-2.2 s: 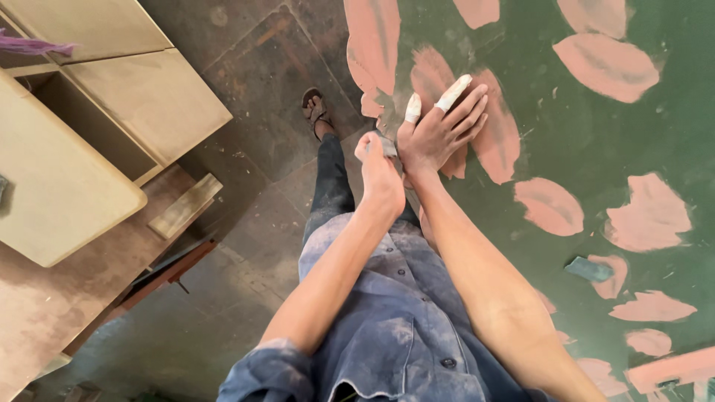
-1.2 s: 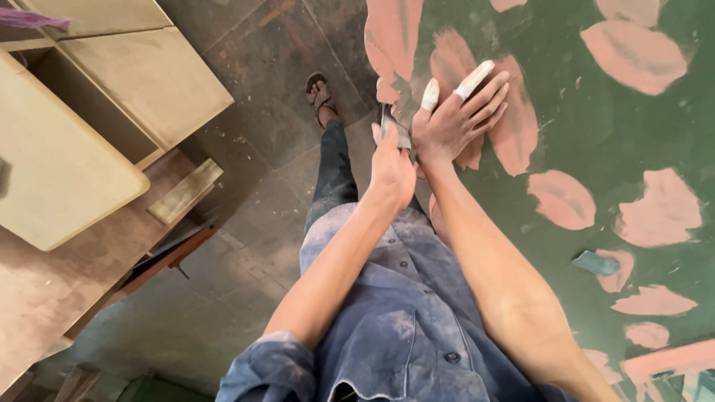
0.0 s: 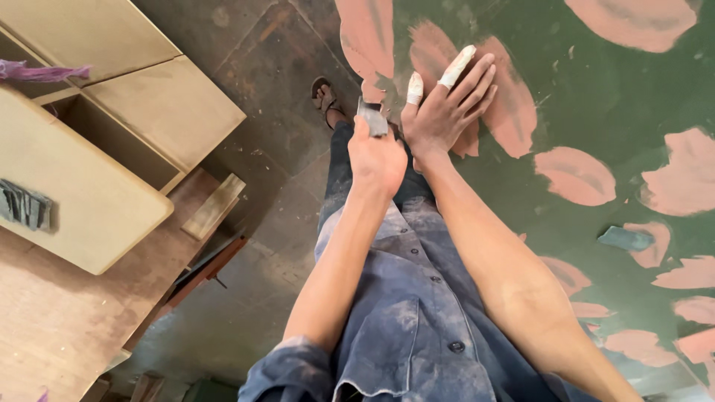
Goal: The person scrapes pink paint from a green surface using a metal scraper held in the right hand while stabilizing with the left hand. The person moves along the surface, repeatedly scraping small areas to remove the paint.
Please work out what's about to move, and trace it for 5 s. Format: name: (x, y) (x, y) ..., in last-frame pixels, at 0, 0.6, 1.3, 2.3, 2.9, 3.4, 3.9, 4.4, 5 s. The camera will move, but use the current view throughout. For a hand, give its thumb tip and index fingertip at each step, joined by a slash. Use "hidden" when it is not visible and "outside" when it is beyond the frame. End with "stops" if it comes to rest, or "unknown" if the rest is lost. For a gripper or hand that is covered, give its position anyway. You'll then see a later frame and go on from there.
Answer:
small gray folded sandpaper piece: (372, 118) (376, 123) (387, 112) (371, 133) (398, 109) (397, 111) (393, 114) (367, 114) (386, 111)
left hand: (359, 117)/(378, 103) (362, 123)/(378, 108) (397, 122)/(390, 99) (358, 145)/(373, 122) (391, 124)/(397, 111) (389, 126)/(394, 115) (388, 124)/(392, 116) (360, 118)/(367, 106) (381, 111)/(383, 108)
right hand: (417, 73)/(474, 50) (417, 74)/(475, 51) (421, 73)/(479, 49) (424, 72)/(482, 51) (432, 71)/(491, 48) (431, 73)/(487, 51) (426, 70)/(483, 50) (425, 71)/(483, 50) (431, 68)/(487, 47)

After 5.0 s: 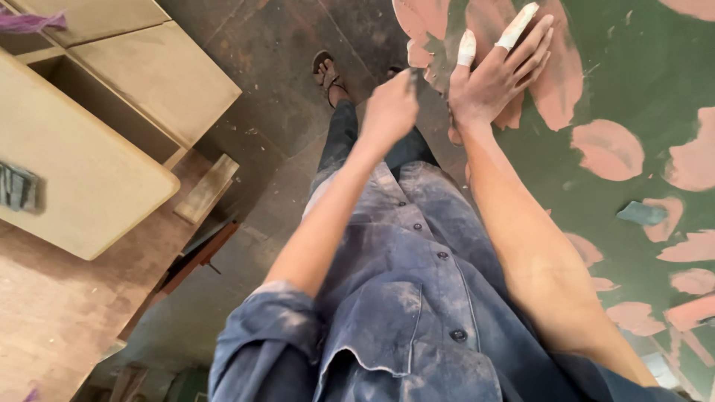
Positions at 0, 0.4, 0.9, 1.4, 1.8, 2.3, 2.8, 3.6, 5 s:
small gray folded sandpaper piece: (417, 80) (371, 82) (403, 66) (410, 70) (408, 77) (402, 79) (394, 79) (397, 81) (404, 58)
left hand: (414, 80)/(413, 77) (364, 79)/(366, 59) (399, 51)/(391, 40) (404, 55)/(394, 57) (394, 67)/(391, 65) (391, 66)/(389, 64) (397, 66)/(408, 54) (396, 70)/(410, 58) (394, 82)/(406, 61)
right hand: (470, 33)/(534, 11) (467, 15)/outside (462, 16)/outside (460, 31)/(525, 6) (458, 36)/(523, 12) (456, 38)/(521, 16) (457, 42)/(521, 20) (459, 42)/(523, 20) (465, 40)/(528, 17)

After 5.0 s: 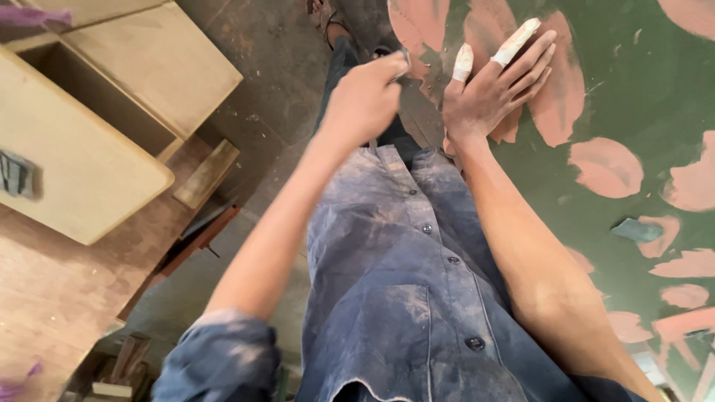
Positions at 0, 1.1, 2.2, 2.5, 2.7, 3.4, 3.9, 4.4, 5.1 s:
small gray folded sandpaper piece: (402, 63) (303, 147) (470, 64) (469, 97) (459, 114) (418, 72) (412, 100) (404, 44) (391, 60)
left hand: (390, 88)/(404, 65) (297, 153)/(295, 131) (453, 112)/(470, 72) (446, 131)/(469, 100) (447, 143)/(454, 113) (414, 66)/(440, 55) (401, 109)/(423, 89) (417, 63)/(401, 28) (385, 71)/(397, 51)
right hand: (468, 45)/(536, 25) (446, 71)/(488, 10) (519, 192)/(557, 175) (521, 185)/(556, 167) (524, 167)/(559, 145) (501, 88)/(544, 62) (488, 98)/(535, 75) (493, 99)/(541, 77) (487, 103)/(534, 81)

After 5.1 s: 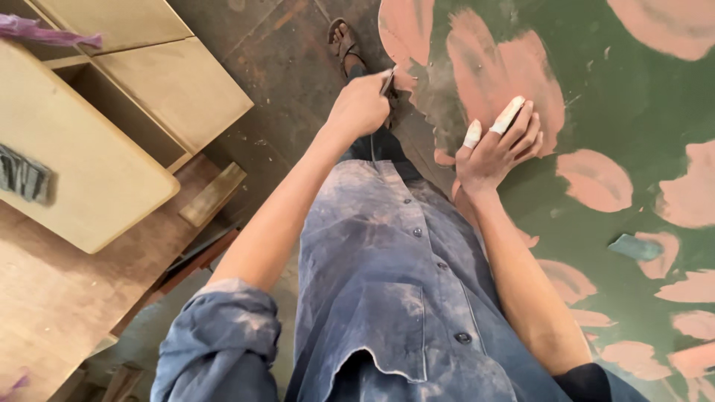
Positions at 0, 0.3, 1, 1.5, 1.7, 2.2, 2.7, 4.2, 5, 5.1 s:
small gray folded sandpaper piece: (388, 82) (392, 75) (388, 76) (389, 92) (393, 70) (388, 134) (432, 145) (444, 116) (432, 138) (431, 132)
left hand: (382, 92)/(393, 75) (382, 83)/(390, 74) (393, 93)/(401, 80) (389, 95)/(393, 78) (388, 94)/(393, 82) (377, 146)/(389, 132) (421, 154)/(428, 143) (464, 123)/(444, 102) (449, 143)/(429, 121) (456, 144)/(439, 128)
right hand: (477, 121)/(520, 100) (476, 121)/(518, 100) (474, 118)/(516, 98) (475, 118)/(517, 98) (474, 117)/(518, 97) (474, 112)/(519, 92) (477, 121)/(525, 91) (490, 114)/(555, 112) (478, 129)/(538, 126) (477, 128)/(537, 126)

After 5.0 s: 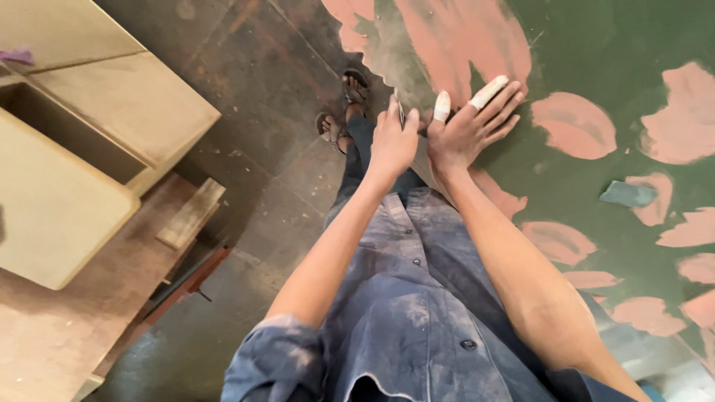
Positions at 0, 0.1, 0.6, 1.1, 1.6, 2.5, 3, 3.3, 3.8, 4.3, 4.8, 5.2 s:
small gray folded sandpaper piece: (400, 111) (397, 103) (390, 102) (387, 119) (390, 121) (395, 129) (395, 138) (391, 138) (388, 133) (385, 139) (386, 139) (388, 146)
left hand: (418, 111)/(395, 95) (424, 111)/(406, 99) (394, 118)/(392, 116) (391, 129)/(390, 104) (419, 140)/(393, 106) (425, 132)/(408, 135) (430, 135)/(411, 132) (396, 109)/(411, 121) (378, 98)/(411, 122) (371, 94)/(410, 118) (364, 100)/(407, 106) (383, 127)/(395, 125)
right hand: (446, 93)/(506, 78) (444, 92)/(505, 79) (440, 95)/(501, 82) (435, 97)/(496, 84) (433, 97)/(495, 86) (434, 97)/(495, 85) (433, 98)/(494, 86) (431, 96)/(493, 85) stops

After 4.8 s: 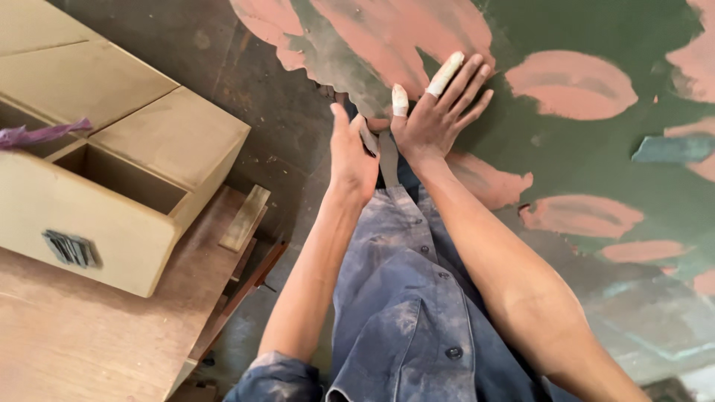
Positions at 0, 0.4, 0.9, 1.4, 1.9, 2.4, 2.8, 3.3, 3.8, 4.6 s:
small gray folded sandpaper piece: (368, 136) (378, 140) (382, 142) (388, 135) (396, 132) (382, 115) (401, 114) (405, 107) (378, 107) hidden
left hand: (336, 103)/(383, 98) (368, 121)/(381, 117) (364, 121)/(376, 112) (375, 117)/(375, 109) (383, 121)/(384, 106) (396, 100)/(389, 101) (391, 102)/(385, 102) (389, 103)/(381, 100) (388, 97)/(384, 96) (376, 99)/(387, 85)
right hand: (399, 84)/(462, 58) (403, 85)/(466, 58) (407, 83)/(466, 57) (418, 74)/(468, 39) (424, 74)/(472, 36) (420, 68)/(476, 28) (418, 64)/(474, 22) (417, 60)/(474, 21) (418, 59)/(476, 21) (415, 56)/(474, 15)

